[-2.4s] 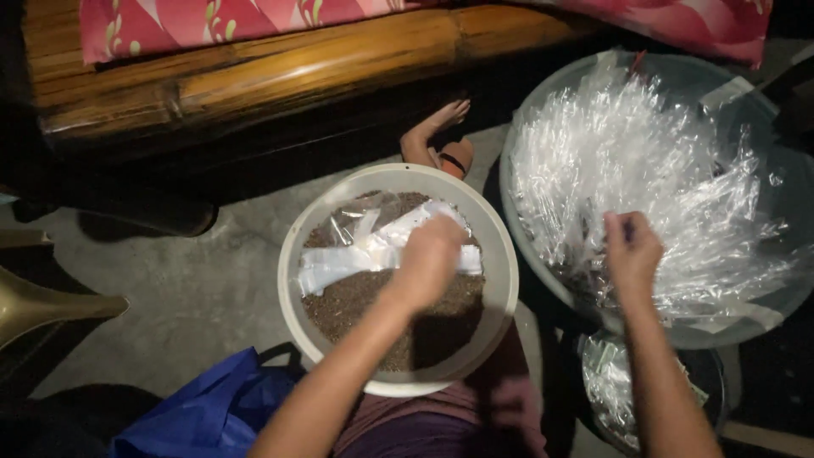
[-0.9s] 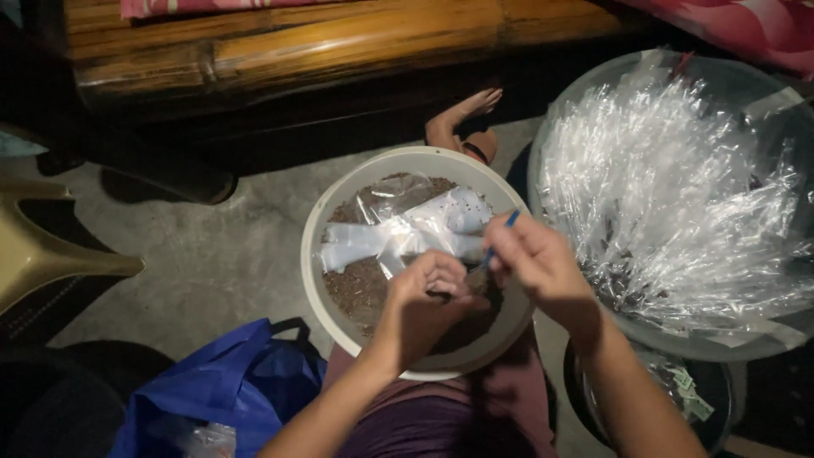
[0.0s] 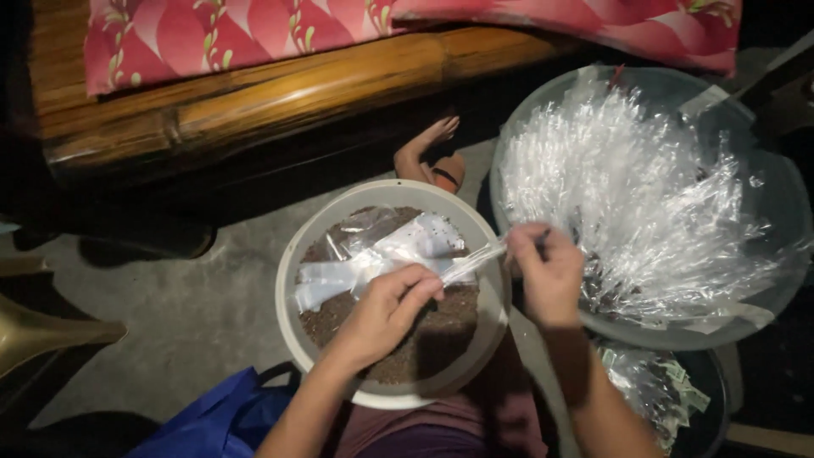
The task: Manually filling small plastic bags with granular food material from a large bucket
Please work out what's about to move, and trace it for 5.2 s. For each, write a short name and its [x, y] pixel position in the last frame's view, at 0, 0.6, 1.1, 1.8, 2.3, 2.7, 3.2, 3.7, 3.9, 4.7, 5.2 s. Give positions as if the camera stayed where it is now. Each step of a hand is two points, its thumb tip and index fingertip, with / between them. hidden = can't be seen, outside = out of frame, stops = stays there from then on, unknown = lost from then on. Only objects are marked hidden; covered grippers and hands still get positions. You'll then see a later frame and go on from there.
small blue plastic scoop: [539, 244] [466, 266] [481, 298] [525, 282] [556, 270] [502, 272] [434, 275] [499, 237] [425, 309] [447, 292] [459, 283]
small clear plastic bag: [471, 263] [440, 290] [435, 309] [547, 260] hidden hidden hidden hidden hidden hidden hidden
small clear plastic bag: hidden hidden hidden hidden [466, 267] [432, 276] [411, 308] [442, 282] [435, 278] [411, 303] [429, 291]
left hand: [434, 282]/[440, 297] [433, 287]/[448, 283] [438, 287]/[437, 282] [436, 196]/[429, 187] [458, 274]/[459, 269] [423, 272]/[435, 258] [415, 305]/[391, 299] [442, 284]/[426, 275] [430, 261]/[418, 245] [411, 266]/[421, 253] [422, 268]/[425, 266]
right hand: [513, 231]/[509, 242] [451, 260]/[454, 266] [456, 295]/[458, 311] [538, 263]/[541, 265] [569, 246]/[547, 259] [414, 285]/[395, 267] [434, 260]/[429, 277] [487, 237]/[474, 249] [403, 301]/[419, 306] [418, 330]/[417, 324] [441, 292]/[435, 285]

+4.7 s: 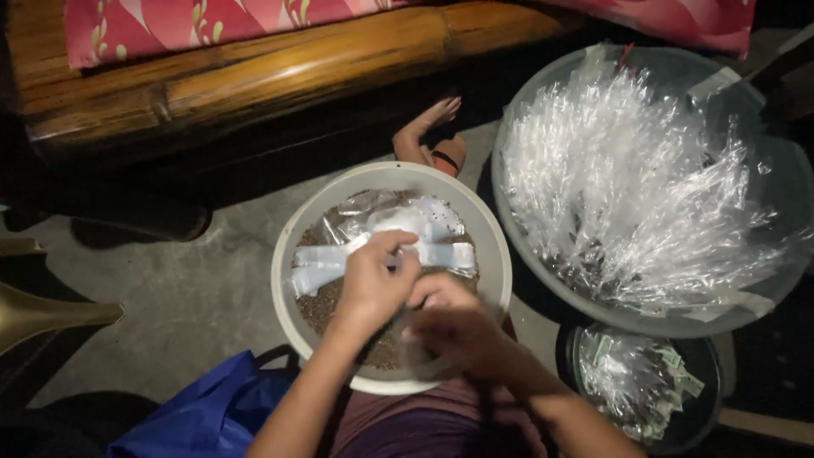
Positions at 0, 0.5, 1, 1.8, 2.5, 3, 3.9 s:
small blue plastic scoop: [446, 281] [459, 272] [481, 283] [568, 247] [641, 217] [446, 258] hidden
small clear plastic bag: [410, 293] [428, 281] [437, 279] [421, 246] [612, 240] hidden hidden
small clear plastic bag: hidden hidden hidden hidden [462, 265] [437, 249] [404, 280]
left hand: [409, 255]/[420, 242] [421, 258]/[424, 255] [418, 283]/[429, 280] [363, 180]/[362, 178] [461, 271]/[463, 266] [445, 236]/[441, 229] [381, 270]/[332, 256]
right hand: [416, 321]/[415, 315] [440, 281]/[434, 273] [456, 293]/[452, 304] [476, 296]/[475, 292] [630, 216]/[618, 222] [459, 238]/[449, 221] [409, 291]/[406, 297]

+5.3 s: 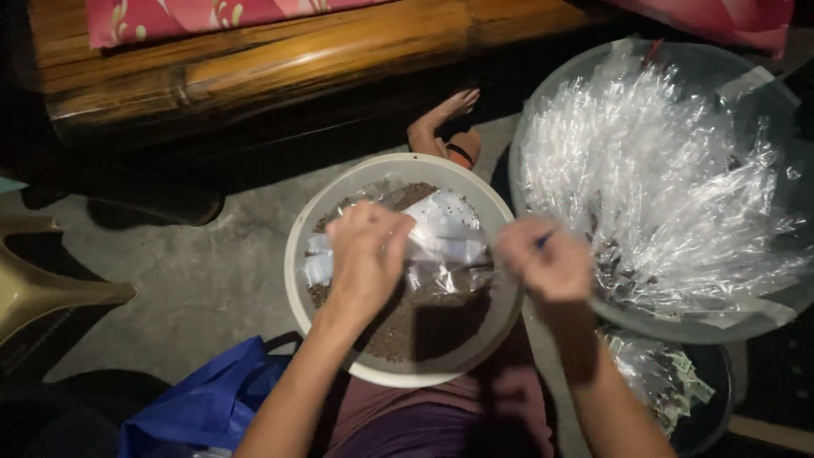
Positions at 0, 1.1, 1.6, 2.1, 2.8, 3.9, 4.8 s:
small blue plastic scoop: [542, 240] [490, 279] hidden hidden [601, 264] [486, 262] [534, 258]
small clear plastic bag: [448, 265] [442, 284] [434, 245] [441, 243] hidden hidden hidden
small clear plastic bag: hidden hidden hidden hidden hidden [466, 282] [456, 256]
left hand: [415, 231]/[419, 232] [452, 281]/[457, 268] [397, 164]/[401, 179] [402, 155]/[405, 170] [483, 261]/[483, 271] [477, 297]/[458, 267] [422, 244]/[421, 248]
right hand: [515, 233]/[509, 248] [458, 283]/[464, 287] [474, 283]/[473, 289] [490, 298]/[492, 304] [623, 245]/[593, 252] [488, 247]/[476, 260] [532, 282]/[498, 266]

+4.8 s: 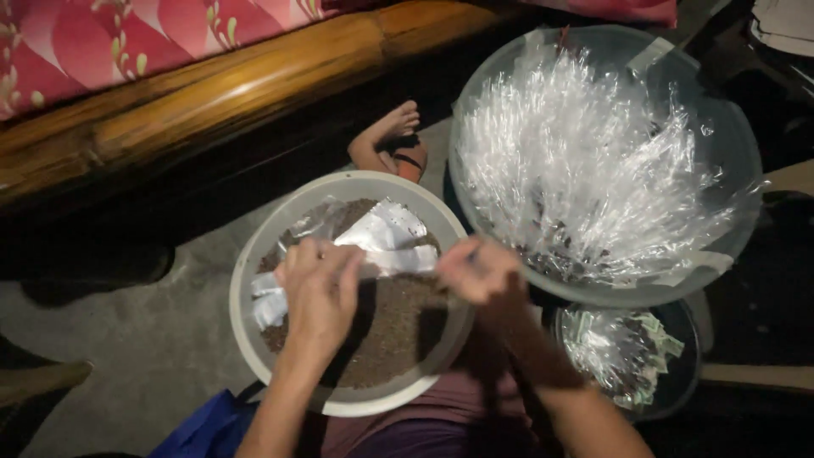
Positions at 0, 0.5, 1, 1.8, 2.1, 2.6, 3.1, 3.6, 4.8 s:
small blue plastic scoop: [473, 256] [445, 264] [425, 269] [456, 278] [444, 315] [440, 312] [443, 268] [462, 280] hidden
small clear plastic bag: [401, 267] [388, 299] [393, 285] [407, 278] [403, 284] [395, 284] [406, 277] [396, 272] hidden
left hand: [366, 260]/[367, 264] [394, 280]/[388, 268] [383, 285]/[383, 272] [388, 292]/[399, 277] [386, 282]/[401, 270] [374, 286]/[391, 271] [405, 301]/[419, 268] [353, 280]/[367, 294] unknown
right hand: [472, 281]/[443, 269] [395, 355]/[397, 355] [396, 279]/[400, 279] [426, 274]/[416, 260] [405, 304]/[403, 293] [404, 302]/[395, 284] [406, 276]/[412, 269] [429, 282]/[426, 283] [565, 192]/[596, 180]

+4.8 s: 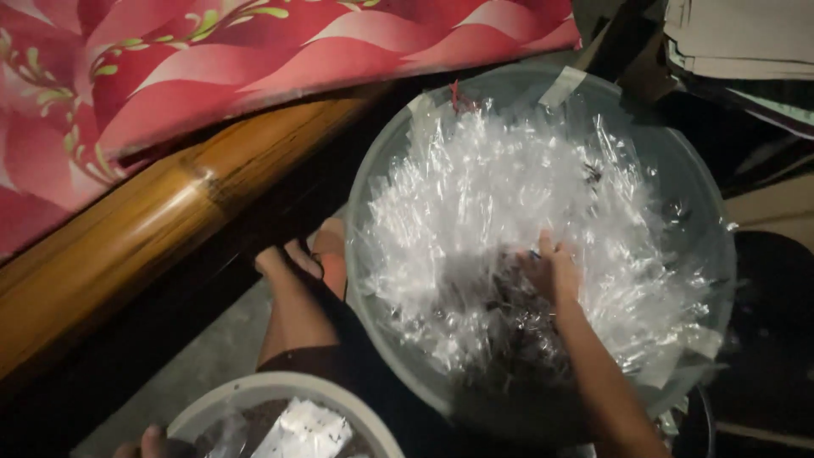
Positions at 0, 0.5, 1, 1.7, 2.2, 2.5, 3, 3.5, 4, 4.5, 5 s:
right hand: [516, 257]/[545, 233] [523, 252]/[527, 239] [512, 283]/[529, 258] outside outside outside outside outside outside outside outside

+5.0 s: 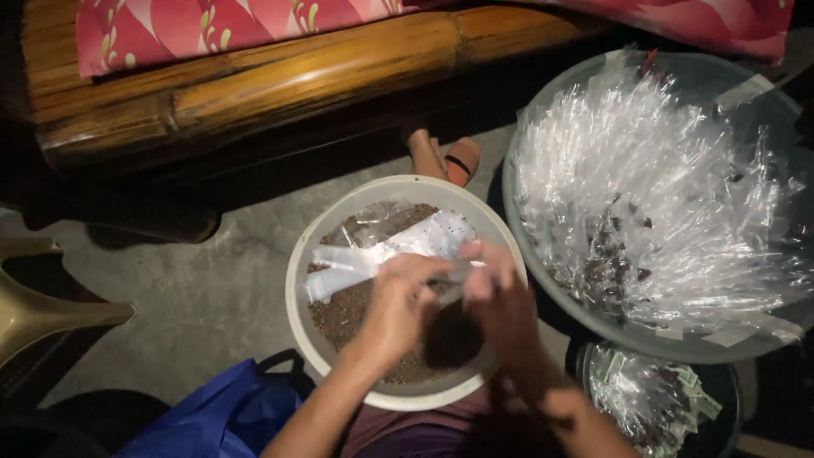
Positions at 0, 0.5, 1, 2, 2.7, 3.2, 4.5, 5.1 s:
small blue plastic scoop: [533, 256] [494, 281] [512, 278] [550, 272] [490, 267] [443, 263] [468, 270] [451, 279]
small clear plastic bag: hidden hidden hidden [479, 270] [446, 270] [410, 315] [422, 268] [416, 267]
left hand: [438, 287]/[454, 272] [435, 287]/[446, 273] [418, 246]/[432, 243] [478, 278]/[480, 278] [439, 279]/[448, 265] [416, 305]/[393, 300] [417, 259]/[415, 244] [435, 288]/[402, 240]
right hand: [477, 288]/[471, 256] [462, 272]/[479, 276] [446, 292]/[451, 294] [564, 253]/[548, 265] [428, 271]/[434, 254] [446, 256]/[436, 274] [472, 247]/[443, 258] [426, 293]/[437, 286]

